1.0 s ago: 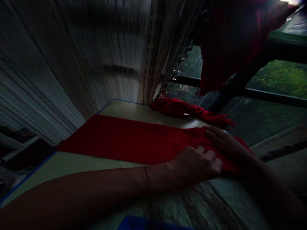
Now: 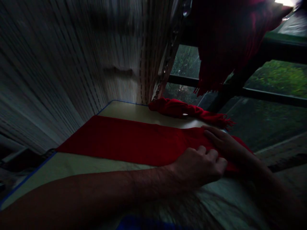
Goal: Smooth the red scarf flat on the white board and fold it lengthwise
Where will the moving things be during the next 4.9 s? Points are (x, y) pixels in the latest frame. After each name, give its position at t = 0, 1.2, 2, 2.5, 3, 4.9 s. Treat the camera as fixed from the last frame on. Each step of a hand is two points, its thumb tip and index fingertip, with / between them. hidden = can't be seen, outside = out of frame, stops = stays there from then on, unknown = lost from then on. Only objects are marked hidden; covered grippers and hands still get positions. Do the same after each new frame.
left hand: (216, 163)/(213, 164) (231, 173)/(219, 157) (207, 155)/(196, 134) (171, 151)/(168, 133) (163, 149)/(161, 130) (157, 143)/(155, 127)
right hand: (204, 132)/(200, 128) (207, 136)/(199, 129) (203, 134)/(201, 126) (203, 134)/(201, 126) (202, 134)/(199, 122) (210, 133)/(207, 125)

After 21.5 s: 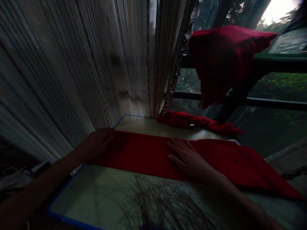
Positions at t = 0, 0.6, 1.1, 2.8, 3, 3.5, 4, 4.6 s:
right hand: (168, 157)/(167, 143) (170, 154)/(170, 142) (172, 154)/(172, 142) (170, 151)/(171, 139) (174, 150)/(171, 139) stops

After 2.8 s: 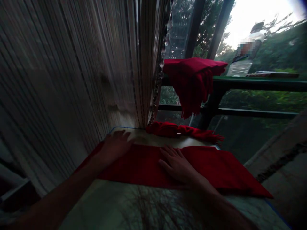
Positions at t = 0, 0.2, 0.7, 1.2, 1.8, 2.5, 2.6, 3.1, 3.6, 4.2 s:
right hand: (158, 161)/(160, 149) (162, 160)/(160, 149) (162, 159)/(160, 149) (161, 159)/(160, 149) (162, 159)/(161, 149) (161, 159)/(162, 148) (161, 158)/(161, 147) (161, 158)/(161, 148) (164, 156)/(166, 147) (159, 158)/(160, 147)

